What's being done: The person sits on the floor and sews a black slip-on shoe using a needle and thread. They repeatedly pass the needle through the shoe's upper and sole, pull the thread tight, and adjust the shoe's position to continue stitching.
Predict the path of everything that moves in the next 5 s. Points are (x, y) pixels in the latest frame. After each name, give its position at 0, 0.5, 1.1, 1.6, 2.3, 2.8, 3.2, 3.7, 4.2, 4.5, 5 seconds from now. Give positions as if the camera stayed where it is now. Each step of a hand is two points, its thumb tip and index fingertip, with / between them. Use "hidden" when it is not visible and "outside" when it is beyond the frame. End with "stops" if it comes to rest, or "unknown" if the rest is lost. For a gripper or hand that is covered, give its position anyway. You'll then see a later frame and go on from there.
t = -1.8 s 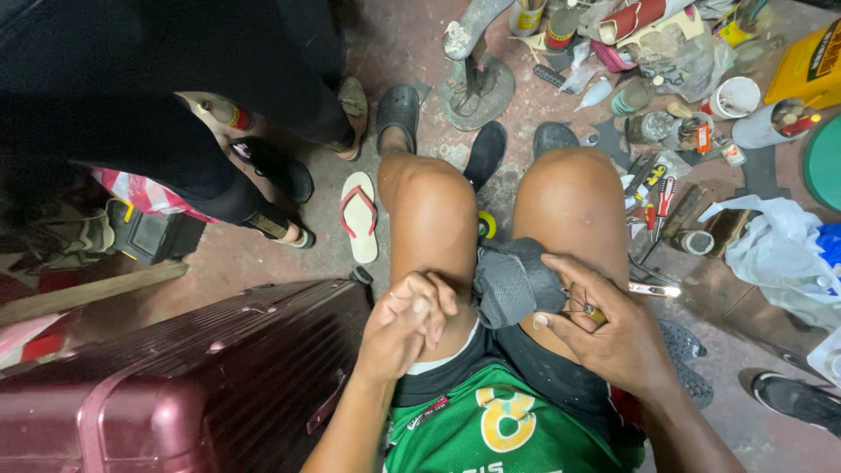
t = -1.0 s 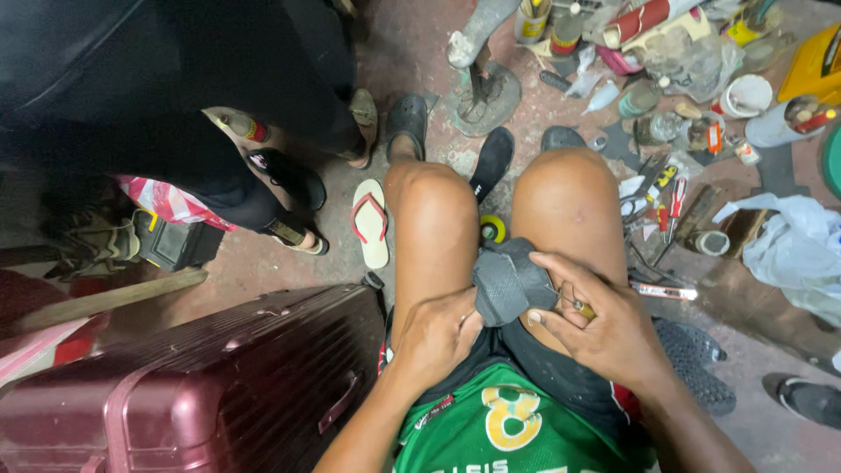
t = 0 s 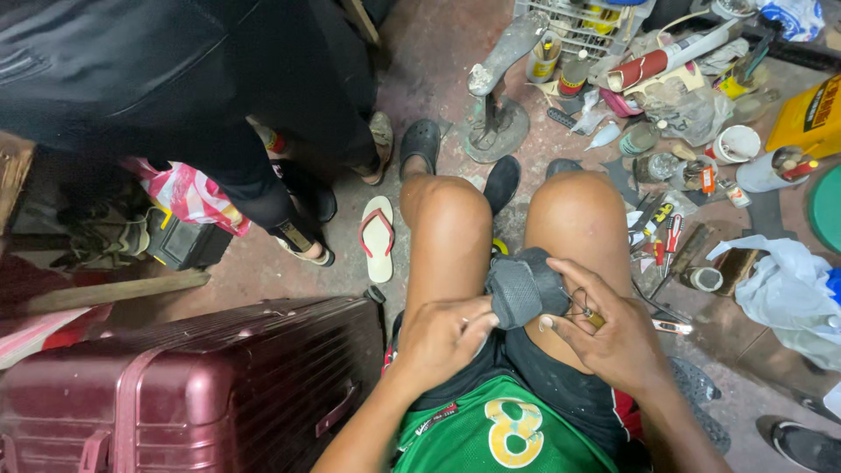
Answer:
black sneaker with grey stripes: (527, 288) (530, 288) (590, 282) (610, 286) (593, 276) (497, 276) (483, 278) (481, 280) (486, 286) (487, 290) (473, 295)
stitching awl with yellowish handle: (591, 317) (601, 318) (698, 309) (746, 326) (679, 305) (559, 279) (548, 284) (548, 289) (546, 301) (550, 313) (549, 319)
black sewing thread: (484, 308) (490, 309) (510, 314) hidden hidden hidden (438, 307) (436, 311) (422, 318) (429, 305) (442, 293)
left hand: (486, 320)/(493, 307) (478, 313)/(480, 307) (503, 307)/(508, 296) (602, 320)/(603, 302) (562, 299)/(562, 286) (467, 301)/(468, 296) (411, 282)/(422, 293) (422, 314)/(385, 332) (360, 298)/(352, 322) (397, 296)/(392, 275) (444, 330)/(429, 336)
right hand: (548, 326)/(555, 264) (551, 330)/(563, 264) (638, 320)/(664, 252) (688, 329)/(728, 260) (626, 313)/(648, 258) (518, 298)/(526, 245) (503, 299)/(508, 245) (501, 304)/(507, 255) (504, 313)/(517, 268) (509, 324)/(528, 260) (507, 344)/(521, 271)

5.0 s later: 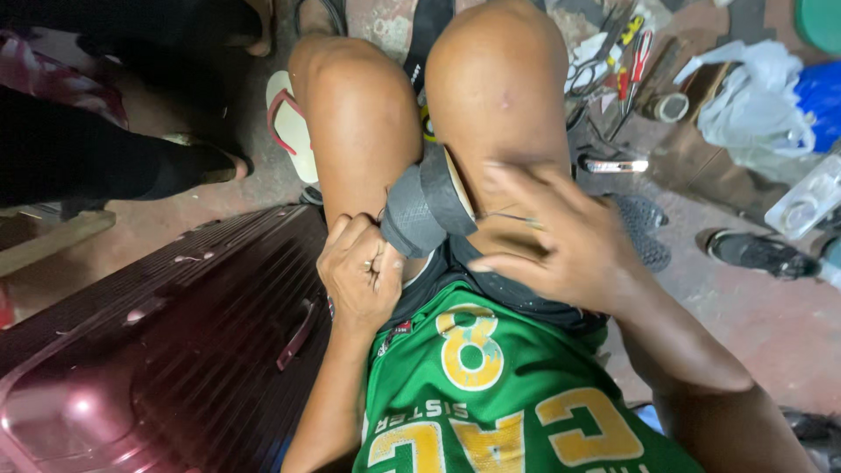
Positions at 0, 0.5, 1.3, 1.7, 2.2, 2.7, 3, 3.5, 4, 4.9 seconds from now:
black sneaker with grey stripes: (427, 204) (434, 206) (434, 206) (434, 206) (444, 197) (409, 196) (406, 201) (407, 212) (408, 206) (445, 164)
stitching awl with yellowish handle: (532, 226) (567, 218) (572, 221) (565, 167) (570, 167) (635, 199) (651, 195) (483, 270) (480, 266) (585, 196)
black sewing thread: (381, 217) (495, 222) (493, 233) (496, 220) (504, 208) (532, 178) (547, 175) (536, 166) stops
left hand: (399, 246)/(382, 257) (364, 257)/(353, 254) (407, 252)/(358, 267) (398, 242)/(348, 261) (429, 253)/(416, 224) (387, 224)/(395, 202) (354, 234)/(373, 205) (358, 257)/(379, 217) (366, 253)/(388, 201) (467, 208)/(456, 181)
right hand: (479, 264)/(489, 164) (520, 226)/(530, 224) (589, 197)/(571, 210) (547, 174)/(550, 204) (561, 166)/(554, 190) (672, 171)/(634, 175) (643, 160)/(631, 185) (444, 264)/(418, 249) (451, 262)/(425, 246) (541, 186)/(517, 169)

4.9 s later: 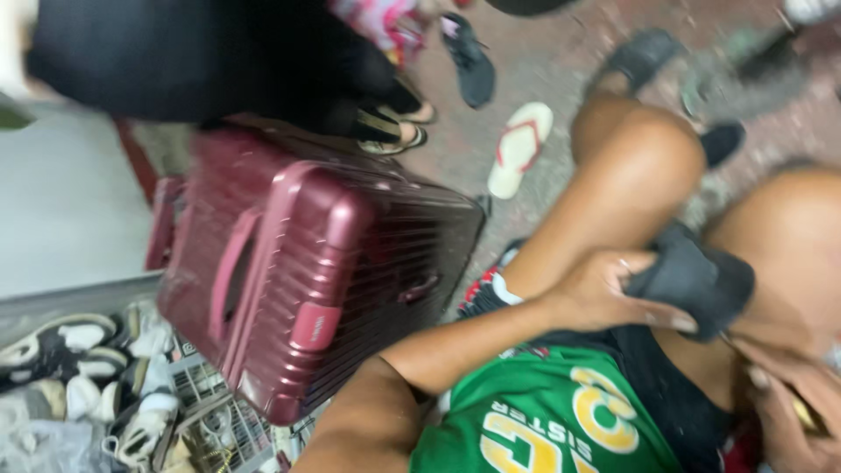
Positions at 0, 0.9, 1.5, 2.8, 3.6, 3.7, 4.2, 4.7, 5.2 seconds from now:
black sneaker with grey stripes: (690, 280) (698, 284) (685, 301) (700, 318) (711, 317) (713, 316) (729, 316) (719, 311) (740, 308)
stitching awl with yellowish handle: (799, 407) (805, 406) (757, 392) (754, 384) outside outside outside outside outside
black sewing thread: (821, 348) (821, 348) (821, 348) (821, 348) hidden hidden hidden (719, 320) (712, 314)
left hand: (679, 326)/(681, 298) (686, 335)/(681, 301) (690, 353)/(697, 330) (700, 360)/(706, 330) (657, 290)/(649, 300) (617, 245)/(606, 259) (737, 330)/(771, 311) (697, 302)/(703, 305) (745, 338)/(755, 327)
right hand: (754, 363)/(738, 332) (767, 378)/(753, 348) (762, 405)/(754, 375) (766, 397)/(769, 387) (812, 407)/(830, 417) (831, 420)/outside outside (839, 424)/outside (839, 420)/outside

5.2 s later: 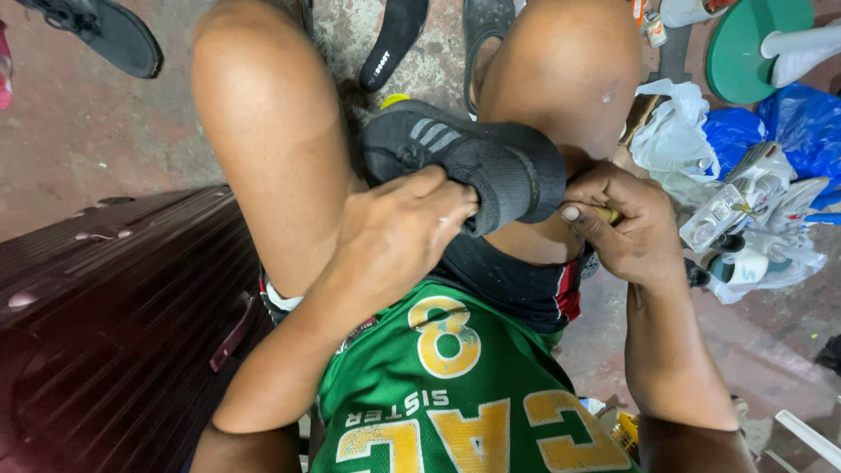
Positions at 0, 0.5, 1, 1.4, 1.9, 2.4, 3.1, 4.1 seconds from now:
black sneaker with grey stripes: (470, 163) (464, 166) (468, 171) (460, 161) (475, 129) (472, 157) (479, 159) (458, 151)
stitching awl with yellowish handle: (599, 213) (595, 212) (596, 214) (591, 208) (600, 159) (590, 204) (591, 219) (540, 198)
black sewing thread: (431, 215) (421, 215) (411, 215) (412, 189) (412, 155) hidden hidden hidden
left hand: (470, 211)/(470, 197) (443, 224)/(450, 204) (402, 210)/(407, 207) (440, 208)/(439, 198) (394, 157)/(402, 150) (459, 198)/(467, 176) (439, 204)/(440, 203) (459, 195)/(448, 201)
right hand: (565, 209)/(572, 207) (556, 210)/(566, 205) (561, 209)/(568, 207) (557, 203)/(563, 200) (562, 157)/(565, 152) (550, 203)/(556, 199) (554, 217)/(558, 209) (527, 201)/(536, 187)

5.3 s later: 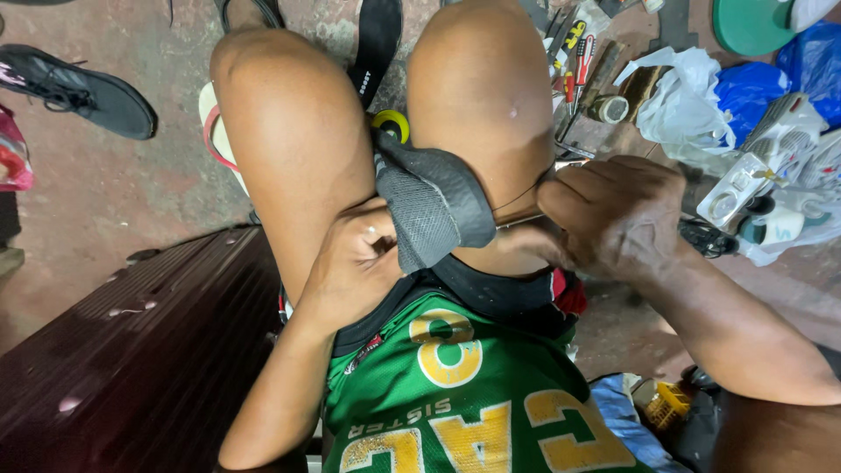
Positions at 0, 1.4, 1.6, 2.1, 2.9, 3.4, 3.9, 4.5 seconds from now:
black sneaker with grey stripes: (431, 204) (409, 199) stops
stitching awl with yellowish handle: (523, 221) hidden hidden hidden (528, 259) hidden hidden hidden
black sewing thread: (519, 200) (491, 229) (467, 247) (481, 241) (467, 263) (471, 306) (471, 297) (475, 234)
left hand: (429, 245)/(434, 237) (460, 254)/(461, 244) (434, 250)/(431, 235) (464, 254)/(462, 247) (386, 243)/(390, 184) (478, 311)/(466, 208) (479, 321)/(456, 212) (420, 285)/(410, 254)
right hand: (507, 241)/(573, 212) (474, 282)/(523, 252) (485, 277)/(544, 246) (477, 293)/(529, 251) (498, 283)/(507, 283) (460, 267)/(460, 251) (744, 123)/(754, 121) (503, 269)/(487, 227)

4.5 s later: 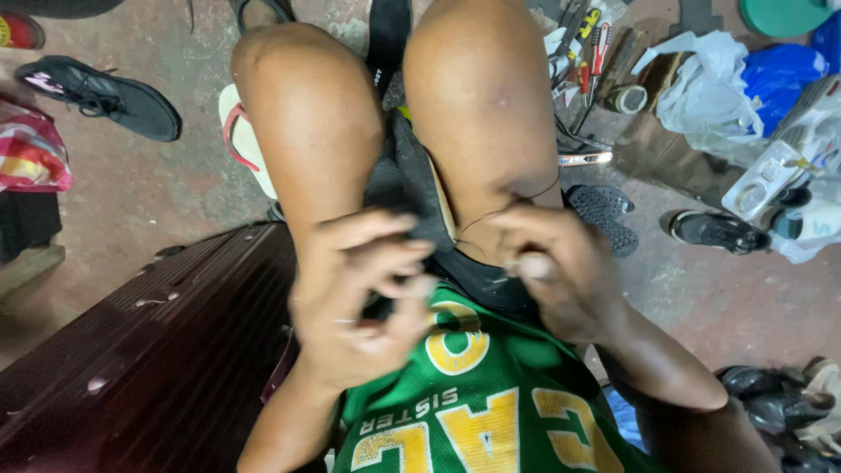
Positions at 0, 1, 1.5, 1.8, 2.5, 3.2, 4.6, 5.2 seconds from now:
black sneaker with grey stripes: (414, 197) (474, 181) (469, 181) (463, 180) (462, 178) (439, 191) (422, 215) (400, 181)
stitching awl with yellowish handle: hidden (583, 206) (568, 212) (564, 209) (560, 210) (508, 194) (584, 152) (597, 218)
black sewing thread: (484, 221) (416, 218) (321, 207) (322, 196) (303, 194) (310, 196) (324, 204) (311, 196)
left hand: (427, 271)/(414, 238) (388, 214)/(408, 224) (253, 218)/(207, 278) (239, 193)/(217, 205) (441, 224)/(396, 239) (416, 219)/(383, 240) (404, 266)/(359, 279) (396, 209)/(399, 183)
right hand: (512, 256)/(496, 213) (512, 236)/(535, 151) (496, 235)/(517, 151) (491, 234)/(509, 149) (489, 237)/(507, 151) (475, 254)/(510, 167) (552, 189)/(539, 214) (614, 181)/(577, 188)

